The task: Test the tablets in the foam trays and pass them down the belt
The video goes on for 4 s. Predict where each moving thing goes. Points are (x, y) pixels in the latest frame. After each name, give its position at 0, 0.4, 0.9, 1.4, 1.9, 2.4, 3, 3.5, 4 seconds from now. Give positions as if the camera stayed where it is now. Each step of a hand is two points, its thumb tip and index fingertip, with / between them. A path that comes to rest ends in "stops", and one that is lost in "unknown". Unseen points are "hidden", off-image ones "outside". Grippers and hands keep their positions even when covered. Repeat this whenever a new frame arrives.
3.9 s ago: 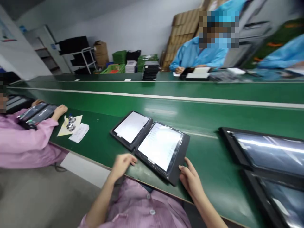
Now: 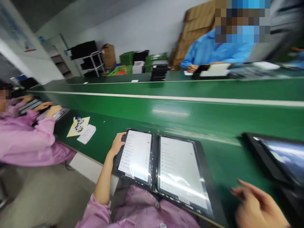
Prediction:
black foam tray with two tablets: (161, 168) (157, 160) (159, 163) (157, 162) (156, 162) (158, 164) stops
left hand: (123, 143)/(126, 133) (127, 146)/(125, 132) (123, 144)/(126, 133) (125, 150)/(124, 132) (124, 145)/(123, 132) (121, 138)/(121, 129) (143, 141)/(145, 131) (152, 148)/(154, 134) (142, 138)/(140, 134)
right hand: (245, 184)/(239, 183) (163, 175)/(159, 161) (220, 189)/(205, 175) (173, 185)/(173, 170) (200, 189)/(195, 176) (188, 181)/(185, 168) (191, 158)/(188, 147) unknown

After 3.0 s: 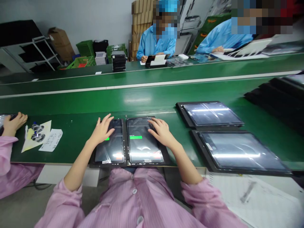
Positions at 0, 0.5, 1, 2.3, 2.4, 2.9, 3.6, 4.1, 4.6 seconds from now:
left hand: (113, 129)/(113, 119) (122, 132)/(122, 120) (113, 126)/(111, 123) (123, 115)/(121, 120) (126, 115)/(121, 120) (120, 115)/(121, 120) (117, 111)/(120, 118) (129, 126)/(133, 120) (128, 127)/(131, 118)

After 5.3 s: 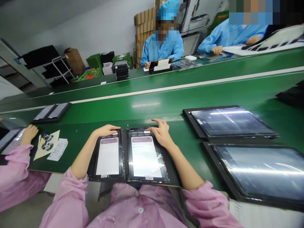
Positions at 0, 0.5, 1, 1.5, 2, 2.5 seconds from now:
left hand: (117, 131)/(121, 129) (113, 143)/(116, 127) (117, 133)/(118, 122) (118, 142)/(121, 126) (117, 144)/(123, 139) (118, 143)/(123, 137)
right hand: (152, 128)/(146, 131) (153, 131)/(148, 136) (165, 131)/(158, 129) (160, 145)/(153, 147) (157, 143)/(157, 139) (157, 143)/(156, 135)

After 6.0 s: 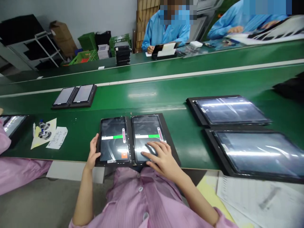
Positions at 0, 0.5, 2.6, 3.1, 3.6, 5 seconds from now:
black foam tray with two tablets: (134, 140) (133, 140) (132, 136) (131, 149) (182, 141) (248, 128)
left hand: (101, 152)/(97, 137) (102, 152)/(98, 136) (102, 151)/(101, 145) (85, 142)/(95, 142) (97, 128)/(108, 122) (128, 141)/(130, 138)

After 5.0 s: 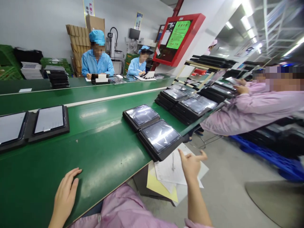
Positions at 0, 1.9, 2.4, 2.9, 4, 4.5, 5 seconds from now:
black foam tray with two tablets: (29, 127) (69, 144) (81, 166) (81, 166) (81, 166) (83, 165) (84, 165)
right hand: (178, 148)/(195, 149) (108, 137)/(108, 134) (117, 169)/(115, 158) (109, 167)/(107, 167) (113, 156)/(114, 142) (114, 156)/(109, 148) (123, 153)/(117, 142)

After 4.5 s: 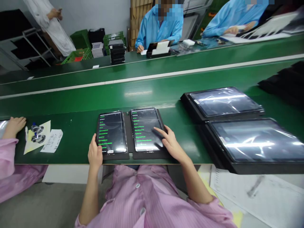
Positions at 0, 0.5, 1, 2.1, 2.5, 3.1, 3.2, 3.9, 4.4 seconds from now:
black foam tray with two tablets: (131, 134) (131, 134) (132, 138) (132, 138) (132, 138) (131, 139) (130, 139) (130, 141) (128, 140)
left hand: (99, 145)/(94, 134) (98, 139)/(101, 129) (90, 145)/(87, 134) (124, 128)/(124, 114) (116, 123)/(117, 118) (124, 107)/(121, 117) (126, 106)/(121, 117) (132, 120)/(132, 114) (118, 115)/(121, 109)
right hand: (161, 139)/(155, 129) (173, 139)/(167, 126) (163, 140)/(159, 128) (154, 116)/(150, 110) (162, 113)/(153, 112) (163, 113)/(156, 110) (163, 113)/(156, 110) (160, 109)/(153, 111) (159, 111)/(151, 111)

